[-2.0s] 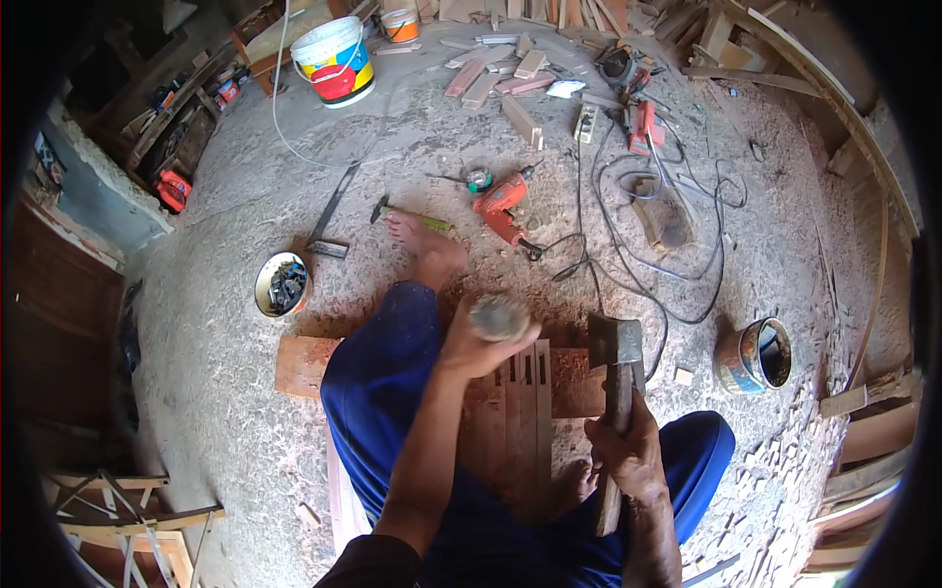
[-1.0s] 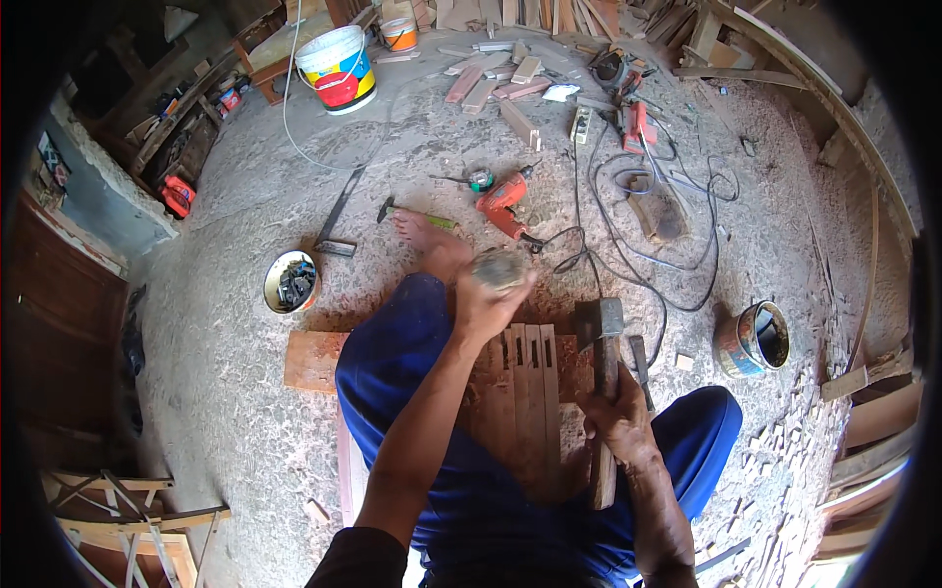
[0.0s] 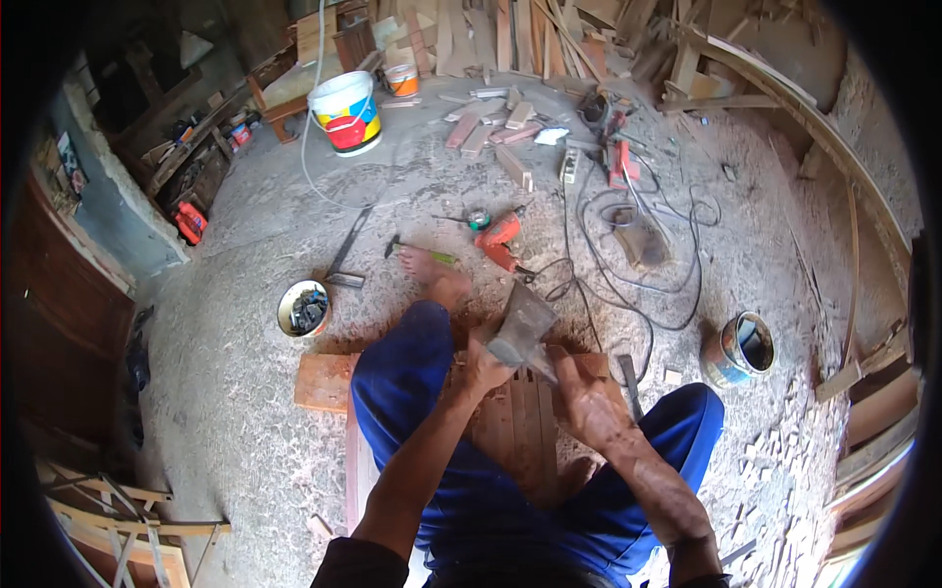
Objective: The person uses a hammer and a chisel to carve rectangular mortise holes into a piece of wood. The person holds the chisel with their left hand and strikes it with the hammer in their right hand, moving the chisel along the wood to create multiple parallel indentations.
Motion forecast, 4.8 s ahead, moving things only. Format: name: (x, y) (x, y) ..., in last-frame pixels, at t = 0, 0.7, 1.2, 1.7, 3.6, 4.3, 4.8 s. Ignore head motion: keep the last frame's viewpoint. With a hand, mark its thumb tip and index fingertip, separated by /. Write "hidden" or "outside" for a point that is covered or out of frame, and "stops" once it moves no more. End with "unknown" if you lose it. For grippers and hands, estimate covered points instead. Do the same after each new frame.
wooden-handled chisel: (503, 315) (517, 330) (492, 350) (503, 328) hidden hidden hidden
hatchet-style hammer with wooden handle: (536, 350) (664, 351) (521, 283) (571, 315) (529, 376) (520, 310) (523, 324)
left hand: (526, 346)/(521, 330) (539, 333)/(530, 322) (512, 272)/(511, 263) (512, 261)/(501, 271) (503, 370)/(517, 356) (511, 323)/(510, 314) (529, 326)/(521, 306)
right hand: (561, 404)/(557, 352) (589, 385)/(599, 338) (559, 344)/(549, 289) (580, 358)/(576, 313) (567, 415)/(555, 375) (563, 372)/(556, 313) (568, 363)/(557, 326)

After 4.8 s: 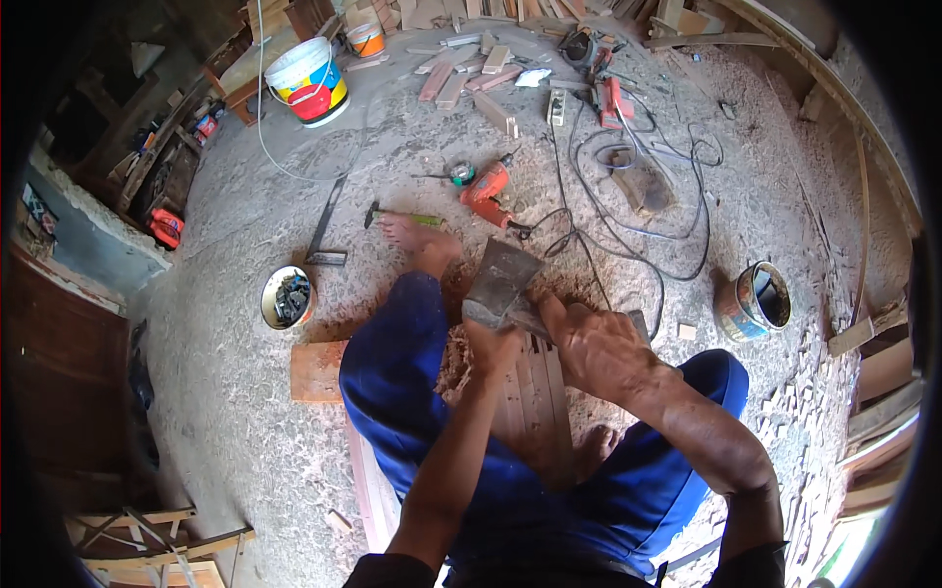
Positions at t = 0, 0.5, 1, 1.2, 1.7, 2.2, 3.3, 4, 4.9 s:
wooden-handled chisel: hidden (494, 315) (476, 308) (489, 265) (487, 288) (389, 182) (398, 287) (336, 264) (385, 298)
hatchet-style hammer with wooden handle: (515, 301) (497, 234) (464, 206) (521, 248) (640, 302) (574, 388) (551, 368) (550, 264) (546, 426)
left hand: (522, 297)/(510, 275) (490, 239)/(488, 233) (483, 238)/(478, 235) (518, 245)/(512, 242) (485, 236)/(483, 244) (421, 151)/(412, 146) (431, 260)/(417, 263) (364, 232)/(356, 233) (423, 272)/(420, 287)
right hand: (572, 342)/(555, 300) (545, 260)/(525, 237) (526, 236)/(502, 211) (566, 277)/(555, 261) (618, 359)/(628, 328) (587, 423)/(591, 406) (563, 402)/(567, 387) (548, 301)/(548, 286) (541, 433)/(543, 434)

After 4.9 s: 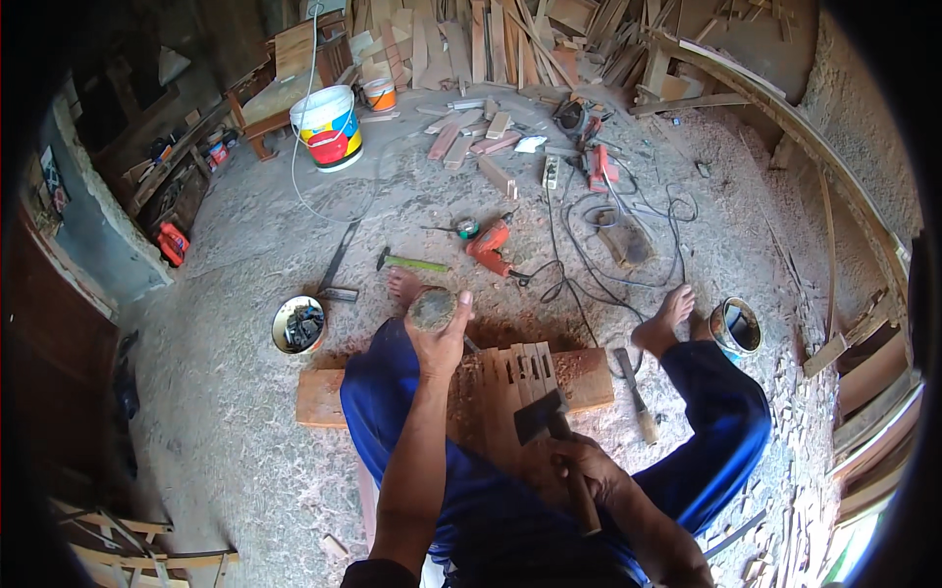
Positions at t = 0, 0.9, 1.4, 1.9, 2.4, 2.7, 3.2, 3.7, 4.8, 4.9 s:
wooden-handled chisel: (433, 312) (452, 339) (462, 339) (423, 345) (442, 337) (471, 324) (471, 327) (478, 326) (472, 315) (486, 321)
hatchet-style hammer with wooden handle: (556, 434) (553, 438) (555, 442) (555, 442) (555, 442) (556, 440) (570, 425) (578, 425) (577, 424) (581, 411)
left hand: (468, 292)/(463, 306) (483, 327)/(475, 330) (492, 327)/(480, 333) (456, 328)/(450, 332) (478, 320)/(472, 331) (500, 317)/(487, 326) (499, 316)/(492, 333) (507, 316)/(500, 329) (510, 311)/(503, 322) (522, 317)/(512, 324)
right hand: (552, 441)/(553, 443) (551, 452)/(548, 455) (560, 423)/(567, 410) (557, 342)/(562, 332) (572, 419)/(572, 435) (562, 448)/(549, 451) (578, 444)/(568, 443) (586, 439)/(572, 441) (579, 442)/(571, 434) (581, 437)/(576, 420)

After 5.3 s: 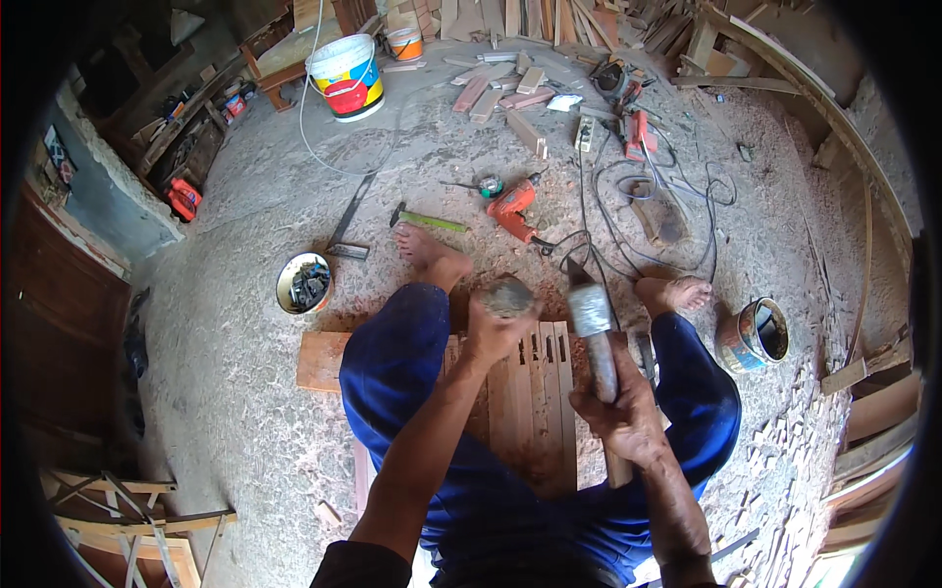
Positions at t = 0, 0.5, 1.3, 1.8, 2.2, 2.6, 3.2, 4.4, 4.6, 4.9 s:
wooden-handled chisel: (508, 298) (497, 307) (478, 320) (502, 287) (499, 286) (487, 282) hidden (500, 280) stops
hatchet-style hammer with wooden handle: (598, 345) (531, 318) (579, 343) (643, 355) (633, 355) (621, 353) (527, 279) (591, 275) stops
left hand: (538, 303)/(528, 304) (529, 317)/(522, 294) (522, 316)/(508, 317) (536, 282)/(521, 293) (531, 280)/(518, 291) (526, 282)/(512, 284) (520, 286)/(515, 268) (540, 281)/(515, 270) (537, 281)/(513, 273) (532, 273)/(509, 271)
right hand: (578, 400)/(594, 339) (580, 369)/(558, 308) (587, 386)/(590, 336) (623, 383)/(632, 355) (614, 388)/(622, 359) (601, 386)/(611, 356) (584, 323)/(559, 266) (589, 335)/(589, 287) (585, 338)/(587, 294) (589, 343)/(590, 299)

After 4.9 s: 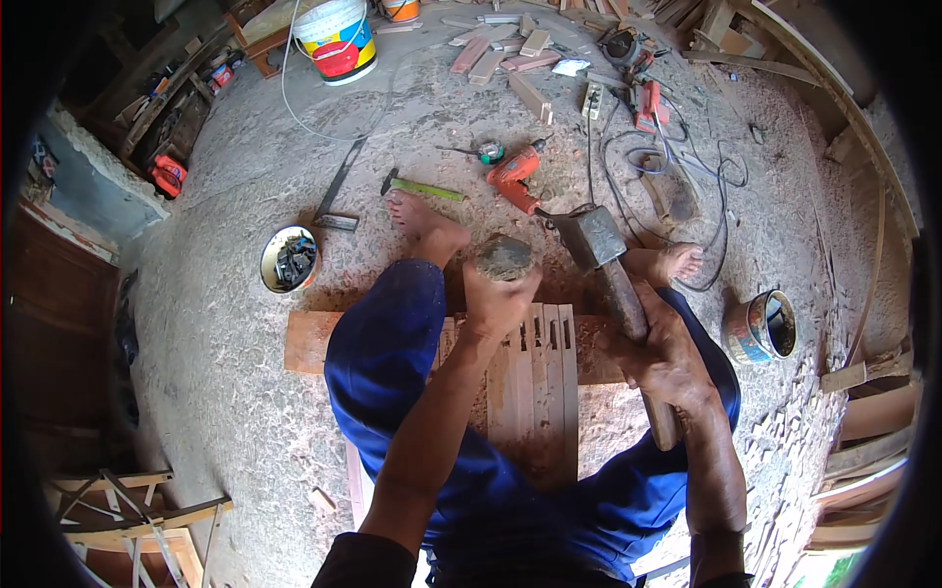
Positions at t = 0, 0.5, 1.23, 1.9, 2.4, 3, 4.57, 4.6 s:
wooden-handled chisel: (503, 259) (503, 255) (505, 229) (504, 215) (512, 212) (506, 414) (512, 293) (514, 291)
hatchet-style hammer with wooden handle: (612, 273) (611, 284) (567, 167) (614, 25) (576, 58) (568, 335) (612, 298) (619, 297)
left hand: (543, 257)/(518, 254) (546, 256)/(530, 264) (534, 240)/(530, 230) (530, 219)/(527, 228) (534, 217)/(530, 228) (548, 453)/(551, 439) (557, 303)/(544, 281) (554, 303)/(541, 276)
right hand: (607, 343)/(609, 291) (619, 342)/(619, 288) (611, 262)/(586, 191) (596, 106)/(587, 41) (582, 145)/(577, 95) (581, 357)/(586, 346) (608, 374)/(624, 302) (612, 375)/(631, 293)

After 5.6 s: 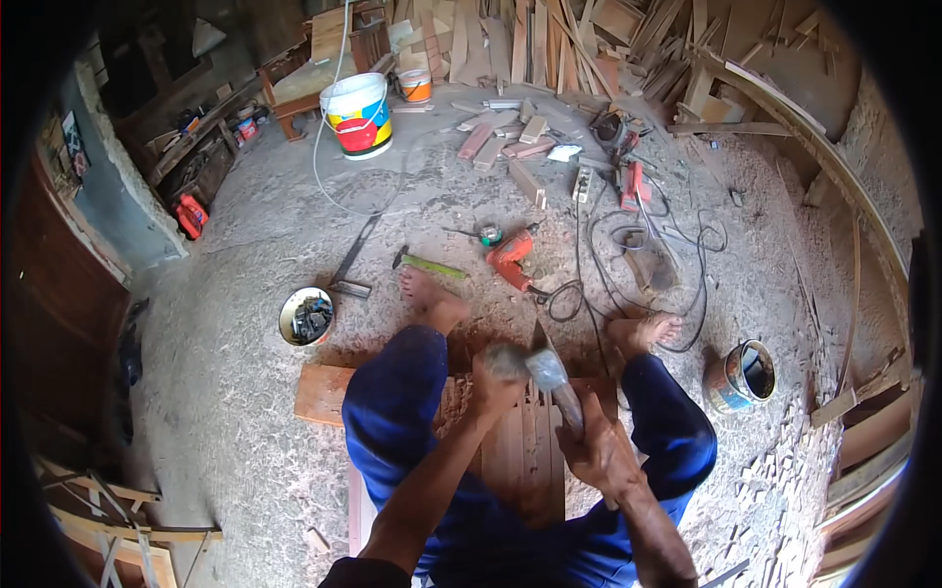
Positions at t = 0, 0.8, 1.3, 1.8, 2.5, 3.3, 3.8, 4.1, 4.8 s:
wooden-handled chisel: (506, 363) (499, 330) (502, 328) (493, 328) (497, 339) (501, 350) (499, 318) (497, 297) (501, 300)
hatchet-style hammer with wooden handle: (561, 391) (560, 448) (564, 448) (559, 442) (519, 333) (530, 290) (523, 323) (562, 167) (550, 176)
left hand: (534, 363)/(526, 349) (535, 328)/(518, 334) (536, 324)/(518, 333) (525, 324)/(515, 333) (523, 340)/(518, 321) (519, 309)/(516, 300) (522, 316)/(520, 310) (523, 301)/(520, 301) (524, 305)/(522, 304)
right hand: (569, 431)/(578, 391) (555, 481)/(554, 461) (556, 479)/(555, 462) (551, 474)/(554, 453) (574, 384)/(559, 328) (576, 338)/(560, 292) (575, 357)/(551, 313) (570, 254)/(562, 211) (574, 265)/(565, 220)

